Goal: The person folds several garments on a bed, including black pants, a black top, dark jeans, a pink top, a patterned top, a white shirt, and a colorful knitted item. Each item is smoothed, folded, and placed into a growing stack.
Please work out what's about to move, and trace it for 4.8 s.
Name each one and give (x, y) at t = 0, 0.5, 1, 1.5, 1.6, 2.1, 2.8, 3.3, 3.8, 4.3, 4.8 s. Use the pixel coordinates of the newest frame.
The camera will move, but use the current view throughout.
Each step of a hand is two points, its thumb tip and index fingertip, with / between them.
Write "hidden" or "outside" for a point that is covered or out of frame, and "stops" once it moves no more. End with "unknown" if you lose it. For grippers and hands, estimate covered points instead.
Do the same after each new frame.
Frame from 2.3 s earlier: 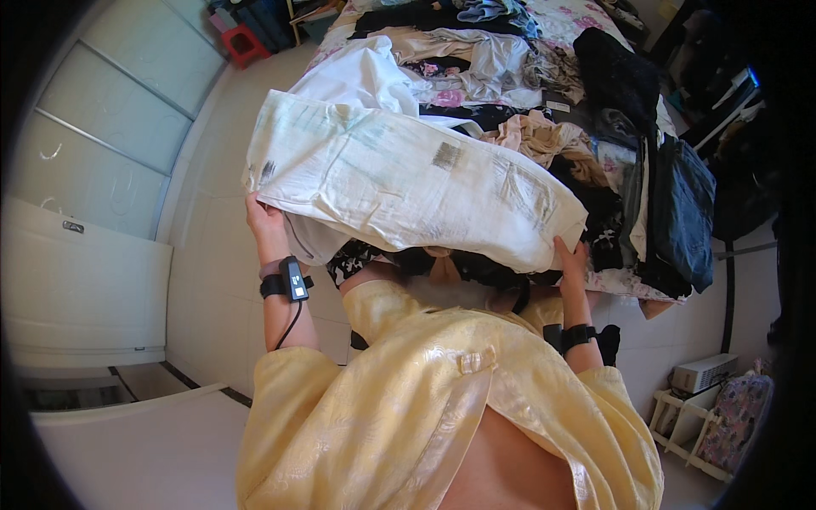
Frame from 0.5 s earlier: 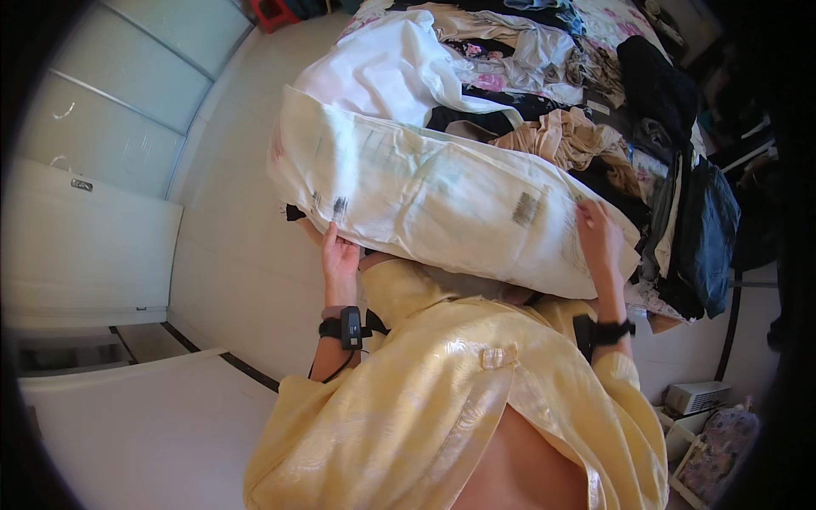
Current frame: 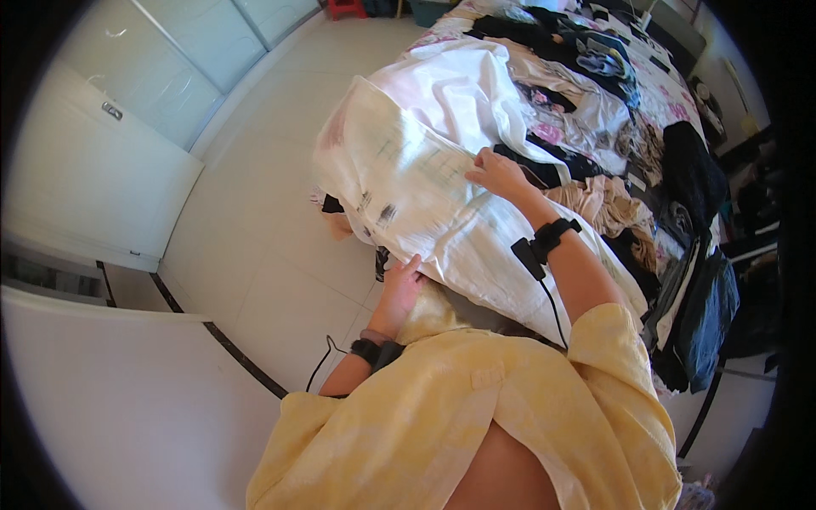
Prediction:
white printed pants: (446, 217) (444, 217) (515, 189) (632, 196) (634, 186) (628, 133) (539, 280) (562, 209) (551, 219) (561, 235) (586, 260)
left hand: (412, 256)/(415, 249) (381, 228)/(396, 215) (383, 138)/(413, 122) unknown
right hand: (469, 177)/(480, 167) (451, 176)/(459, 172) (643, 112)/(619, 113) unknown

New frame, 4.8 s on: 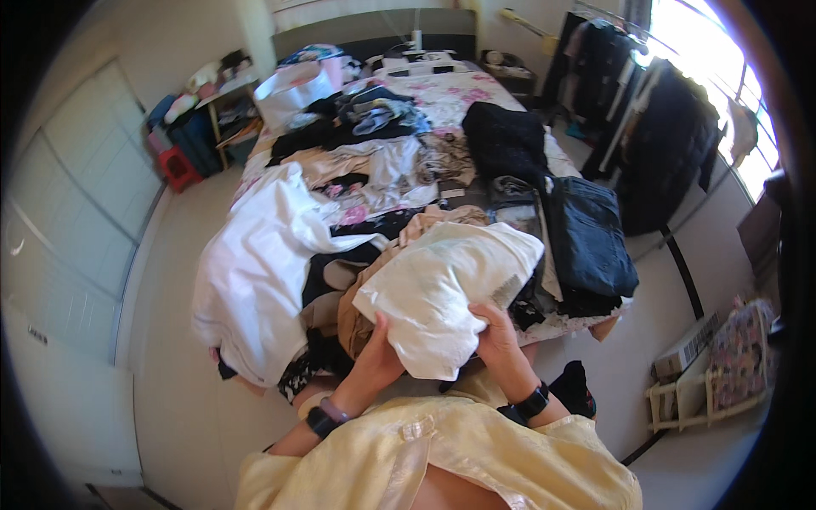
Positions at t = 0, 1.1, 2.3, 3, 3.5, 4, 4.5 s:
white printed pants: (444, 291) (512, 272) (634, 141) (479, 96) stops
left hand: (381, 314)/(416, 305) (394, 348)/(399, 297) (399, 324)/(390, 315) (343, 285)/(336, 280) (372, 152)/(365, 131) (380, 131)/(381, 119) (372, 186)/(375, 183)
right hand: (472, 310)/(470, 290) (521, 251)/(514, 240) (652, 68)/(643, 73) (469, 139)/(475, 141) (429, 256)/(456, 243) (437, 271)/(451, 252) (437, 265)/(451, 247)

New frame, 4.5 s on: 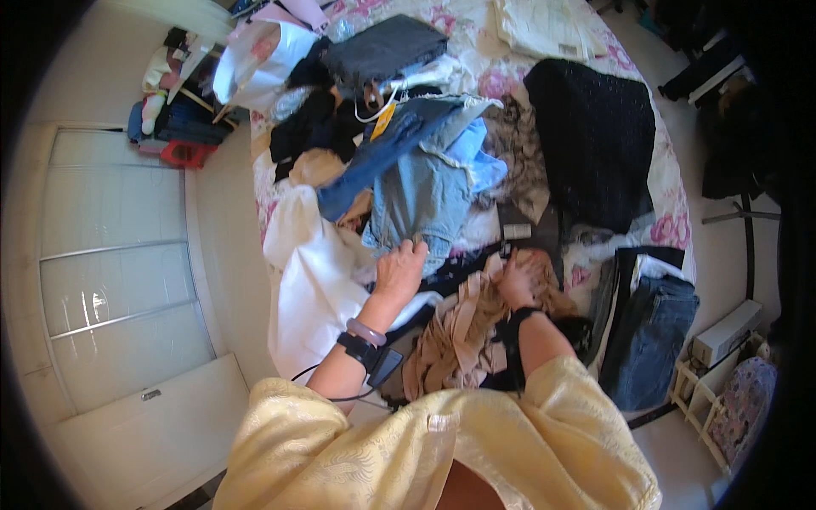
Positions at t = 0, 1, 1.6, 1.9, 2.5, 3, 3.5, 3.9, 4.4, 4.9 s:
dark blue jeans with yellow tag: (389, 147) (431, 302) (452, 334) (446, 339) (450, 335) (452, 335) (443, 344) (421, 374) (411, 378) (373, 347)
light blue denim garments: (427, 191) (463, 370) stops
left hand: (414, 259)/(417, 254) (399, 337)/(404, 316) (417, 381)/(422, 374) (394, 344)/(402, 335) (394, 341)/(401, 332) (399, 334)/(405, 325) (401, 345)/(403, 325) (338, 382)/(357, 380) (337, 413)/(343, 394) (274, 382)/(278, 366)
right hand: (499, 276)/(515, 249) (448, 370)/(459, 351) (513, 343)/(524, 331) (499, 312)/(506, 305) (493, 307)/(506, 300) (491, 309)/(504, 300) (455, 347)/(461, 341) (388, 450)/(384, 445) (427, 378)/(422, 356) (560, 252)/(564, 245)

